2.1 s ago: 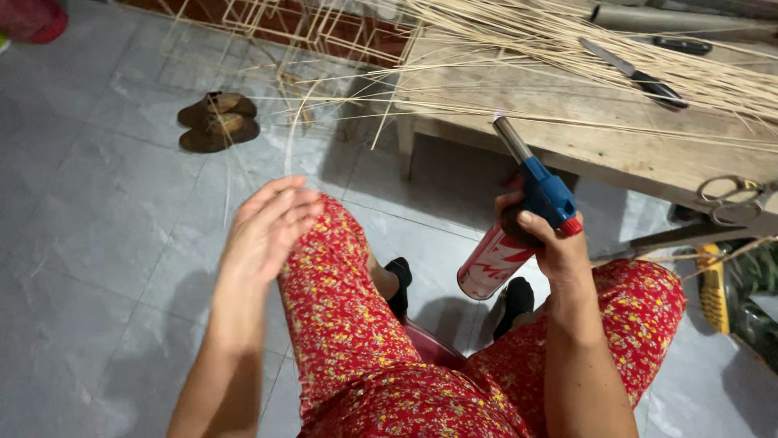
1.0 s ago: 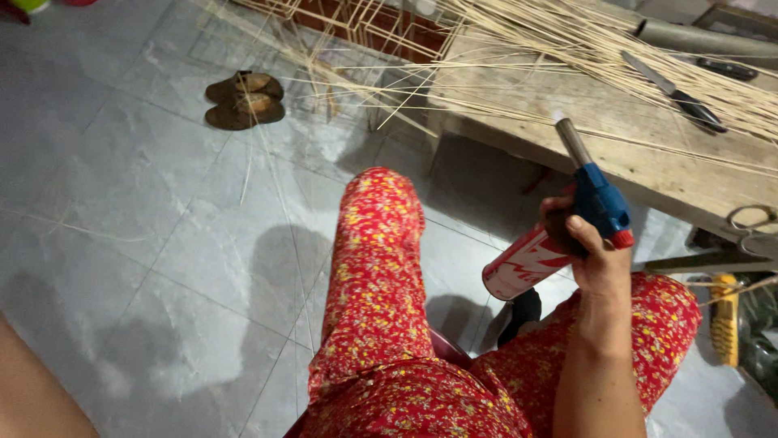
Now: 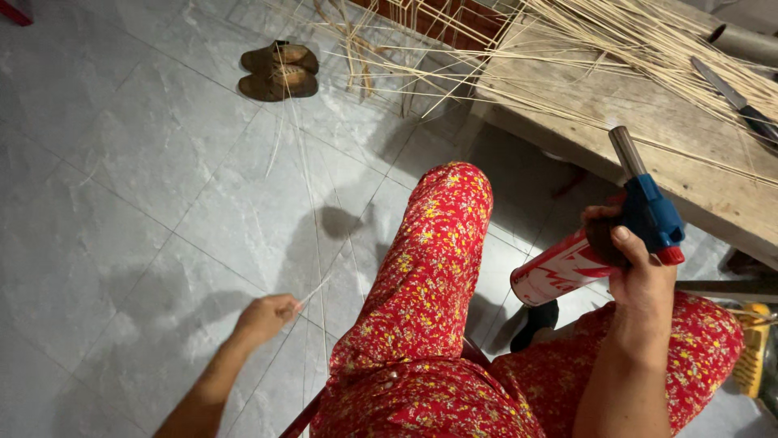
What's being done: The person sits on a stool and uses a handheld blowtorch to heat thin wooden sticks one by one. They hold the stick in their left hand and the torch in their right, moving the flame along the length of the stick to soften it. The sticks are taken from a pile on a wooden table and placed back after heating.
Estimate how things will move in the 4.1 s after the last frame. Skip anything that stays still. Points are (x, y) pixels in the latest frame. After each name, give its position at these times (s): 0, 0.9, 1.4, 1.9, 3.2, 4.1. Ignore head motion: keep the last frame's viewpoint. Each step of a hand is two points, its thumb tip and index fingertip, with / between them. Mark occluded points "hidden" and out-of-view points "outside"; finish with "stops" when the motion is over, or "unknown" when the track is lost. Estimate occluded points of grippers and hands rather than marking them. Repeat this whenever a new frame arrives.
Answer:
blue blowtorch with red gas canister: (611, 236) (631, 239) (658, 240) (670, 246) (683, 245) (672, 238)
thin wooden stick: hidden hidden hidden hidden (490, 15) outside
left hand: (293, 312)/(296, 317) (293, 316)/(291, 301) (470, 122)/(479, 108) (479, 108)/(487, 95) (446, 37)/(448, 34) (249, 23)/(256, 27)
right hand: (615, 234)/(620, 205) (633, 236)/(646, 198) (649, 237)/(665, 206) (666, 243)/(672, 218) (679, 236)/(689, 214) (670, 233)/(680, 212)

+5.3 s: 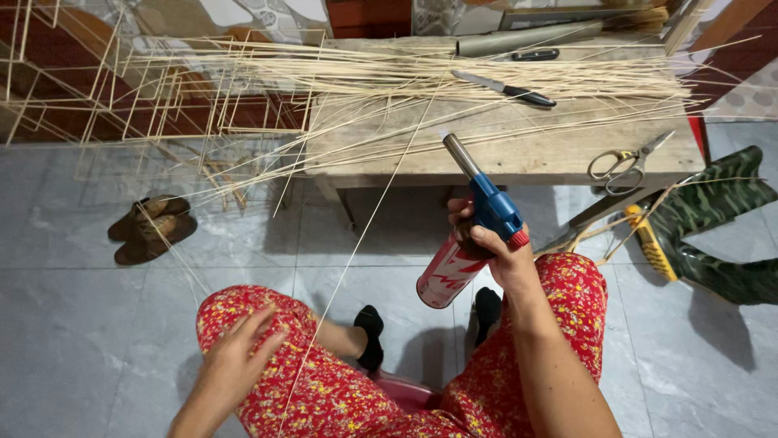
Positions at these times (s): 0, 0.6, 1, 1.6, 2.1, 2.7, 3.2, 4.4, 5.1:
blue blowtorch with red gas canister: (474, 232) (495, 221) (499, 230) (455, 239) (478, 248) (501, 245) (487, 286) (485, 275) (457, 290)
thin wooden stick: (353, 255) (387, 196) (368, 241) (403, 274) (390, 230) (384, 230) (386, 231) (375, 227) (368, 227)
left hand: (279, 339)/(270, 312) (383, 200)/(390, 197) (332, 299)/(342, 291) (357, 338)/(365, 315) (352, 295)/(358, 284) (340, 305)/(346, 293) (340, 304)/(346, 291) (327, 302)/(333, 289) (330, 296)/(334, 283)
right hand: (474, 232)/(470, 205) (490, 218)/(490, 195) (497, 235)/(492, 211) (447, 247)/(441, 221) (477, 263)/(465, 222) (497, 254)/(490, 216) (482, 295)/(468, 261) (479, 284)/(470, 247) (454, 308)/(442, 276)

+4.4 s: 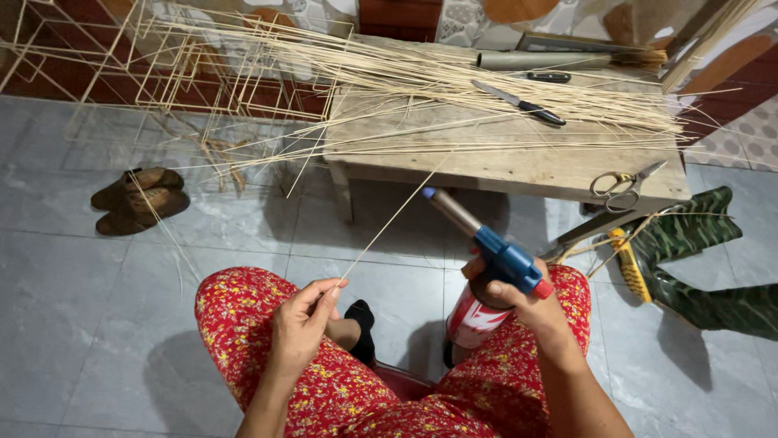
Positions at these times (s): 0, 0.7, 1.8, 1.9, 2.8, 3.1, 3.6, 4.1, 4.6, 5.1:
blue blowtorch with red gas canister: (495, 280) (467, 291) (469, 287) (474, 280) (426, 264) (447, 247) (461, 260) (474, 269) (460, 295) (475, 267)
thin wooden stick: (389, 224) (384, 222) (384, 220) (383, 220) (439, 209) (464, 194) (497, 217) (407, 202) (416, 181) (422, 179)
left hand: (335, 292)/(342, 280) (340, 286)/(344, 274) (345, 281)/(350, 269) (345, 281)/(350, 270) (380, 298)/(384, 289) (345, 317)/(353, 307) (356, 315)/(363, 305) (339, 297)/(343, 288) stops
right hand: (489, 287)/(481, 252) (463, 308)/(451, 277) (463, 300)/(453, 266) (468, 292)/(460, 257) (419, 282)/(410, 250) (442, 256)/(434, 221) (462, 271)/(448, 243) (472, 283)/(463, 247) (457, 308)/(446, 279) (470, 277)/(461, 244)

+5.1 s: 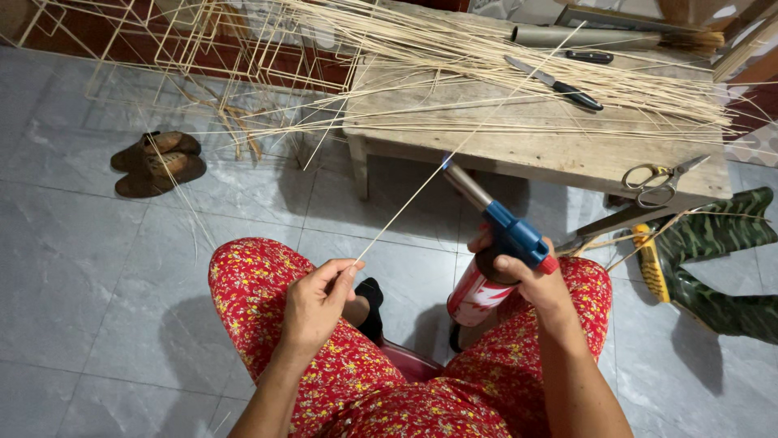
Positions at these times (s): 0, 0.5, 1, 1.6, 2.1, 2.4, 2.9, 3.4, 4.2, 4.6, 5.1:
blue blowtorch with red gas canister: (501, 252) (467, 286) (484, 262) (450, 250) (450, 246) (464, 234) (464, 238) (472, 241) (466, 259) (481, 240) (482, 226)
thin wooden stick: (452, 155) (452, 146) (450, 149) (481, 173) (481, 176) (486, 176) (423, 141) (442, 128) (434, 133) (445, 133) (489, 141)
left hand: (353, 271)/(359, 260) (356, 267)/(362, 255) (357, 264)/(363, 255) (402, 267)/(405, 257) (401, 268)/(404, 258) (383, 287)/(388, 270) (331, 253)/(336, 244) (343, 245)/(348, 235) (350, 241)/(353, 231) (354, 244)/(359, 233) (384, 251)/(390, 244)
right hand: (495, 262)/(488, 227) (461, 302)/(449, 273) (477, 276)/(469, 240) (448, 268)/(434, 236) (446, 266)/(432, 230) (458, 245)/(451, 213) (458, 252)/(447, 222) (464, 252)/(456, 227) (458, 276)/(447, 254) (472, 253)/(463, 231) (486, 235)/(474, 196)

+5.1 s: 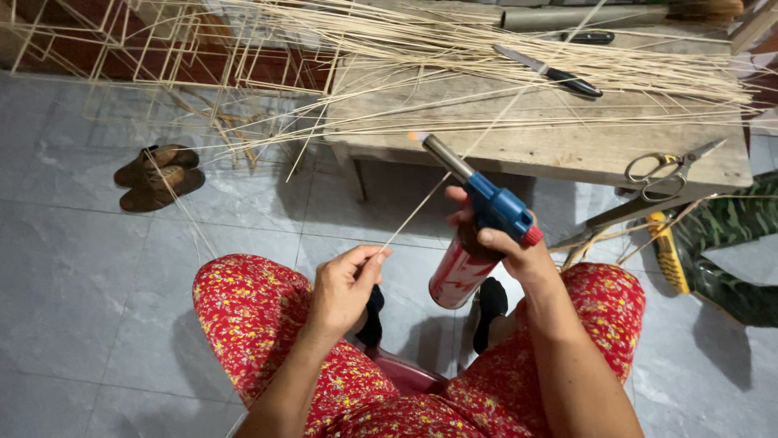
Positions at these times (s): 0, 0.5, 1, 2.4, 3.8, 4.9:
blue blowtorch with red gas canister: (478, 227) (481, 209) (465, 242) (481, 236) (456, 240) (479, 248)
thin wooden stick: (481, 137) (510, 148) (418, 139) (430, 129) (478, 147) (431, 127)
left hand: (380, 258)/(386, 250) (387, 276)/(394, 262) (343, 252)/(348, 242) (349, 246)/(354, 237) (397, 254)/(403, 246) (351, 239)/(356, 233)
right hand: (481, 237)/(468, 196) (477, 216)/(470, 184) (456, 262)/(440, 220) (470, 247)/(462, 219) (450, 252)/(434, 209) (467, 264)/(457, 241)

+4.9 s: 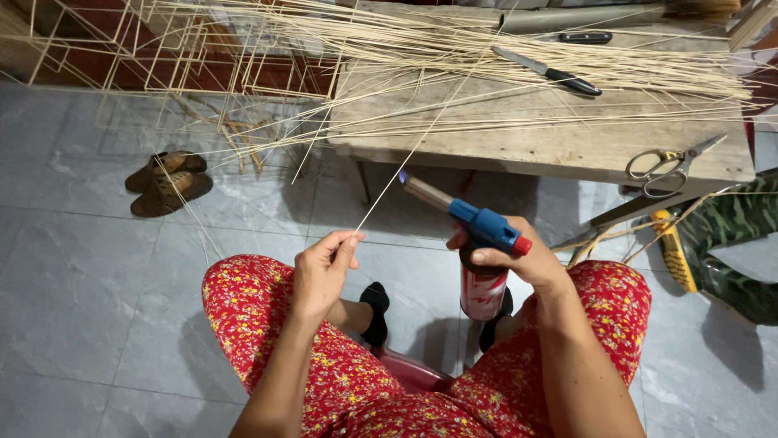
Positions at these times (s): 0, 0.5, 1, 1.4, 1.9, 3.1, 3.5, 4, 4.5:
blue blowtorch with red gas canister: (481, 246) (474, 244) (490, 223) (485, 227) (454, 229) (463, 260) (473, 245) (495, 233) (511, 224)
thin wooden stick: (432, 127) (435, 129) (446, 125) (449, 132) (500, 149) (439, 150) (441, 152) (436, 157) (435, 159)
left hand: (355, 239)/(360, 233) (355, 243)/(360, 236) (356, 246)/(361, 238) (373, 245)/(379, 236) (400, 255)/(406, 244) (349, 238)/(354, 232) (348, 241)/(354, 235) (347, 244)/(352, 237) (345, 246)/(351, 239)
right hand: (470, 261)/(460, 239) (461, 255)/(453, 238) (481, 222)/(475, 200) (485, 232)/(472, 191) (448, 235)/(437, 210) (453, 276)/(439, 253) (461, 255)/(451, 233) (485, 235)/(480, 215) (502, 220)/(501, 199)

